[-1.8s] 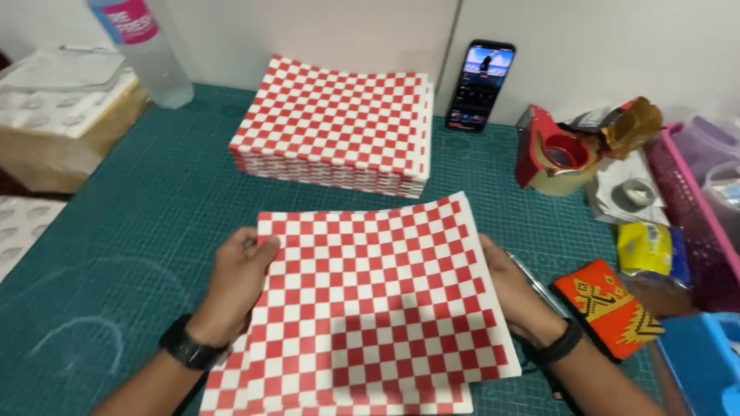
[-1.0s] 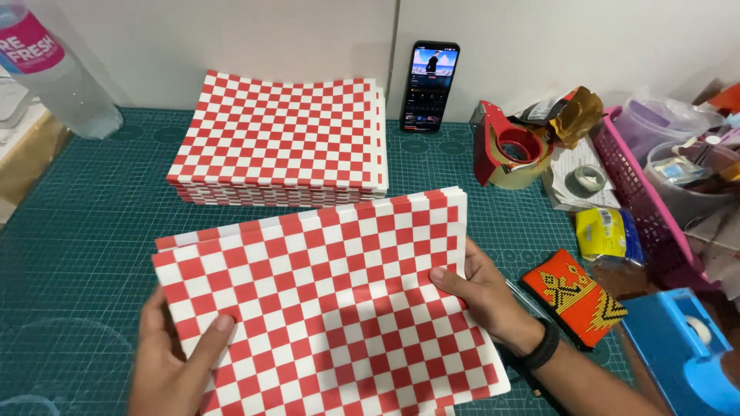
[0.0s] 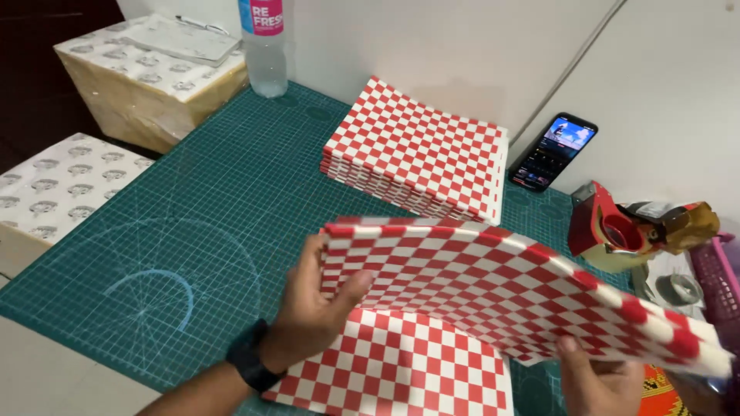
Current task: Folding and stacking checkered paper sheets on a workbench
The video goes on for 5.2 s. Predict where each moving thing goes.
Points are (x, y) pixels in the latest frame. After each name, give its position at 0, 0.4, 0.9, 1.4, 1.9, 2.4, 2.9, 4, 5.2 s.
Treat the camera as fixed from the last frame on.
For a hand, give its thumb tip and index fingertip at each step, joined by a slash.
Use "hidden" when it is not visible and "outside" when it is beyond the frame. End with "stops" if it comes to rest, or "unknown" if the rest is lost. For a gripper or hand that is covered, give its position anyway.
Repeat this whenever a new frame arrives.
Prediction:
bundle of red-and-white checkered paper sheets: (468, 289) (465, 307) (463, 275) (472, 268) (451, 284) (459, 283) (451, 276) (463, 291) (455, 294)
left hand: (367, 275)/(359, 243) (359, 280)/(353, 257) (363, 259)/(362, 235) (365, 263)/(356, 234) (358, 261)/(340, 222) (356, 265)/(343, 237) (355, 263)/(334, 226) (354, 265)/(348, 217) (343, 282)/(329, 240)
right hand: (568, 333)/(599, 302) (572, 343)/(584, 318) (557, 324)/(563, 299) (579, 328)/(608, 290) (568, 335)/(587, 297) (575, 331)/(582, 297) (579, 331)/(598, 298) (569, 345)/(598, 310) (572, 351)/(592, 316)

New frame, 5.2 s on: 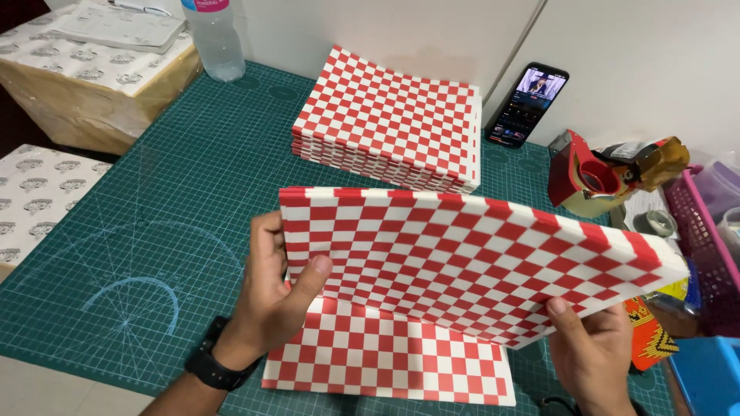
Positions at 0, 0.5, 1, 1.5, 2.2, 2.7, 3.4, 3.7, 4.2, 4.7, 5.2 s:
bundle of red-and-white checkered paper sheets: (439, 260) (438, 261) (432, 272) (432, 274) (432, 271) (445, 275) (437, 263) (439, 270) (435, 162) (412, 86) (401, 114)
left hand: (324, 264)/(304, 223) (322, 256)/(322, 224) (320, 265)/(323, 235) (319, 269)/(324, 240) (319, 277)/(316, 239) (318, 276)/(314, 243) (319, 283)/(303, 260) (317, 285)/(310, 260) (324, 148)/(311, 136) (351, 48)/(343, 45) (347, 79)/(337, 78)
right hand: (558, 298)/(575, 262) (550, 302)/(573, 265) (544, 302)/(558, 261) (548, 300)/(563, 265) (540, 312)/(547, 278) (561, 309)/(582, 271) (541, 310)/(567, 271) (545, 311)/(576, 266) (551, 196)/(582, 153) (484, 93)/(490, 87) (462, 116)/(467, 113)

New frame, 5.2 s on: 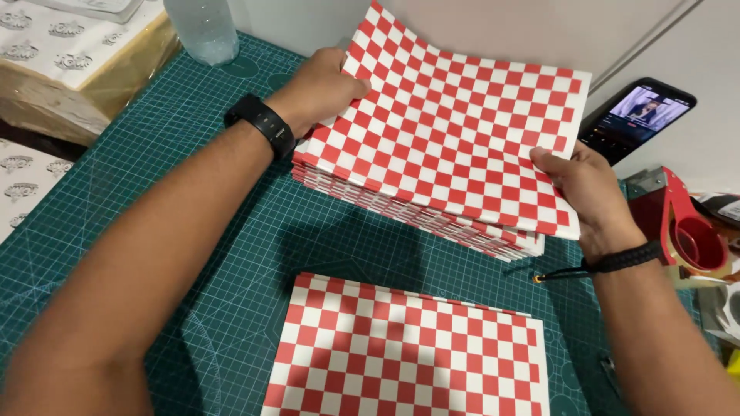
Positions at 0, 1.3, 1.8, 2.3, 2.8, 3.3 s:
left hand: (375, 83)/(361, 76) (326, 174)/(323, 154) (326, 168)/(323, 154) (323, 168)/(319, 148) (323, 170)/(308, 135) (317, 162)/(312, 145)
right hand: (532, 151)/(538, 143) (524, 152)/(532, 148) (594, 144)/(601, 147) (498, 248)/(509, 227) (509, 244)/(520, 225) (505, 245)/(517, 228)

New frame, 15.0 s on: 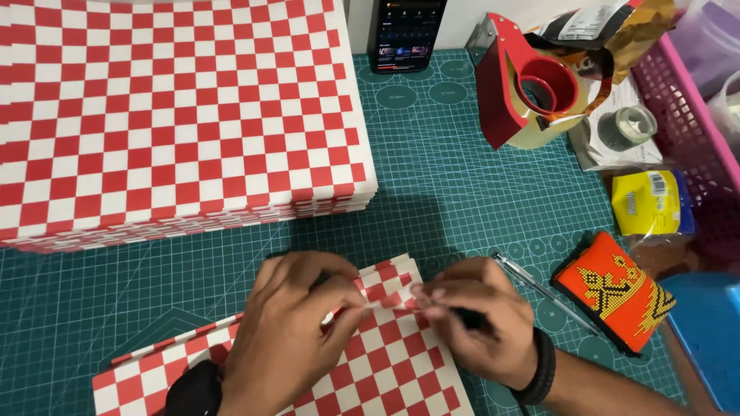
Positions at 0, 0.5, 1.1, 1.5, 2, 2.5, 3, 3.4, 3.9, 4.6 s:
left hand: (366, 308)/(359, 302) (338, 303)/(345, 315) (351, 303)/(362, 318) (352, 302)/(362, 320) (351, 299)/(357, 321) (356, 310)/(363, 322) (357, 305)/(366, 319) (375, 317)/(364, 316) (359, 310)/(365, 313) (361, 316)/(363, 320)
right hand: (433, 305)/(439, 296) (410, 294)/(420, 273) (410, 290)/(426, 267) (413, 309)/(433, 287) (441, 312)/(449, 304) (411, 299)/(427, 278) (411, 292)/(435, 269) (429, 309)/(448, 299) (416, 297)/(436, 282) (433, 304)/(447, 293)

